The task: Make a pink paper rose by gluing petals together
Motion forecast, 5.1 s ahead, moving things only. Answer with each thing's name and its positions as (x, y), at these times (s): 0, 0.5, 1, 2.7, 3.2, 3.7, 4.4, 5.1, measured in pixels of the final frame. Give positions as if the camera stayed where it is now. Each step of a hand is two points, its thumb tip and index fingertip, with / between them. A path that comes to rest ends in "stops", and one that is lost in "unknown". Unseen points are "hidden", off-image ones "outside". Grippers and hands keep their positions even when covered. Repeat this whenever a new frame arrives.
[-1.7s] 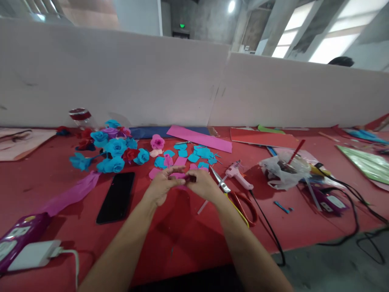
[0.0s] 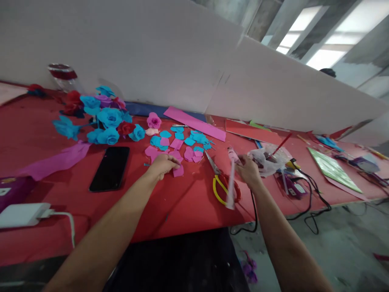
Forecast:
pink hot glue gun: (233, 157) (201, 175) (199, 176) (213, 165) (223, 155) (228, 157) stops
small pink paper rosebud: hidden hidden hidden hidden (165, 132) (169, 137) (174, 145) (184, 153)
pink paper petal: (178, 171) (179, 173) (179, 172) (179, 169) (175, 157) (175, 157) (194, 149) (196, 145)
left hand: (182, 167)/(180, 164) (181, 169)/(180, 167) (179, 171)/(179, 167) (179, 168)/(178, 165) (171, 148)/(169, 141) (183, 157)/(179, 147) (177, 144)/(176, 147) (184, 149)/(183, 150)
right hand: (232, 162)/(235, 160) (200, 182)/(199, 190) (196, 183)/(199, 192) (210, 170)/(211, 169) (216, 154)/(212, 149) (223, 141)/(217, 138) (200, 140)/(196, 143) (202, 140)/(200, 138)

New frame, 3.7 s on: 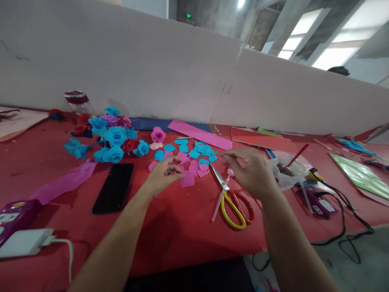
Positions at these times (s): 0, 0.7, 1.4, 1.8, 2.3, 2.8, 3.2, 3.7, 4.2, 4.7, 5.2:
small pink paper rosebud: (171, 154) (176, 162) (187, 171) (185, 167) (190, 170) stops
pink paper petal: (187, 180) (198, 164) (200, 161) (200, 161) (198, 163) stops
left hand: (186, 175)/(182, 163) (179, 161)/(179, 164) (187, 166)/(186, 167) (184, 164)/(181, 167) (190, 167)/(188, 170) (188, 167)/(186, 167) (187, 168)/(186, 168) (187, 168)/(186, 168) (187, 168)/(187, 162) (186, 167)/(187, 165) (187, 168)/(189, 167)
right hand: (228, 157)/(222, 153) (204, 156)/(200, 158) (206, 155)/(204, 153) (205, 156)/(203, 156) (202, 157)/(201, 158) (201, 158)/(200, 159) (201, 158)/(200, 159) (201, 159)/(200, 160) (201, 159)/(200, 160) (199, 161)/(200, 159) (200, 161)/(201, 157)

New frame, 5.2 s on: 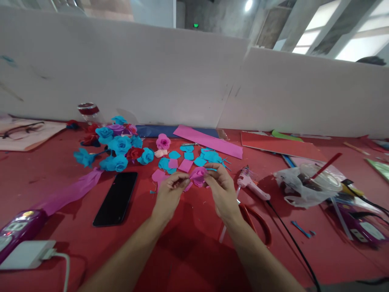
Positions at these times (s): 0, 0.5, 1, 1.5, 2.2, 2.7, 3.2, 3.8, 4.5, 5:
small pink paper rosebud: (193, 179) (193, 178) (190, 179) (192, 178) (194, 178) (191, 172) (187, 169) stops
pink paper petal: (199, 175) (199, 175) (198, 175) (200, 174) (200, 174) (195, 169) (186, 166) (186, 166) hidden hidden
left hand: (190, 180)/(192, 179) (189, 180)/(189, 180) (188, 177)/(186, 180) (189, 180)/(188, 178) (191, 181)/(190, 179) (188, 178)/(186, 176) (187, 177)/(183, 174) (184, 176)/(181, 174) (187, 177)/(185, 177) (186, 177)/(184, 177)
right hand: (204, 173)/(205, 168) (204, 173)/(205, 168) (204, 173)/(205, 168) (206, 172)/(206, 168) (206, 174)/(205, 168) (209, 176)/(208, 167) (187, 183)/(182, 181) (187, 185)/(181, 184) stops

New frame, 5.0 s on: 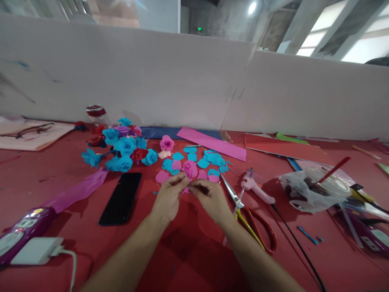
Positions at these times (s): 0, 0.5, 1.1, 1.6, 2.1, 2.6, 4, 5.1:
right hand: (191, 188)/(185, 186) (191, 187)/(186, 183) (191, 188)/(183, 185) (191, 189)/(184, 186) (191, 189)/(184, 188) (191, 188)/(183, 186) (192, 189)/(184, 188) (196, 182)/(192, 180)

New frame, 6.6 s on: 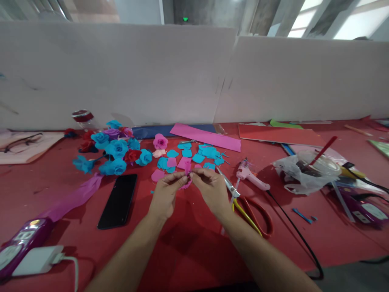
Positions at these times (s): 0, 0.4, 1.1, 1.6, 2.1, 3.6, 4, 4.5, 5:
small pink paper rosebud: (188, 168) (181, 166) (173, 164) (174, 161) (157, 152) (135, 150) (149, 149) (167, 158) (168, 164)
pink paper petal: (183, 181) (183, 181) (183, 181) (183, 181) (183, 181) (183, 181) (181, 178) (181, 167) (185, 176)
left hand: (189, 178)/(186, 174) (184, 175)/(181, 173) (178, 173)/(173, 170) (179, 171)/(176, 170) (163, 165)/(159, 166) (145, 160)/(140, 161) (153, 162)/(150, 162) (174, 170)/(169, 168) (185, 176)/(183, 170)
right hand: (192, 175)/(188, 173) (198, 175)/(192, 173) (196, 178)/(192, 179) (191, 174)/(189, 175) (203, 171)/(203, 179) (187, 178)/(187, 177) (189, 175)/(187, 175) (189, 173)/(189, 171) (197, 178)/(190, 174)

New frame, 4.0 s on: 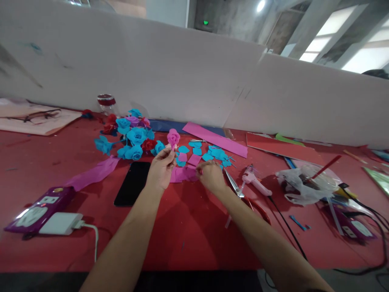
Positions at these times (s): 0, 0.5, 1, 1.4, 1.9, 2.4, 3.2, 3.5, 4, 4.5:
pink hot glue gun: (251, 178) (251, 178) (251, 178) (251, 178) (251, 177) (243, 198) (226, 201) (227, 201) (229, 198) (232, 196)
small pink paper rosebud: (173, 140) (187, 150) (187, 156) (189, 160) (198, 176) (198, 177) hidden hidden hidden hidden
pink paper petal: (191, 173) (197, 161) (201, 170) (202, 181) (201, 196) stops
left hand: (175, 152)/(172, 152) (192, 163)/(187, 160) (201, 170)/(199, 164) (202, 176)/(200, 176) (199, 191)/(199, 191) (197, 194)/(197, 191) stops
right hand: (200, 171)/(198, 171) (204, 168)/(204, 167) (212, 173)/(206, 168) (237, 171)/(233, 165) (257, 187)/(257, 177) (241, 205)/(232, 202) (221, 211)/(216, 204) (222, 209)/(218, 203) (224, 206)/(221, 202) (226, 204)/(221, 198)

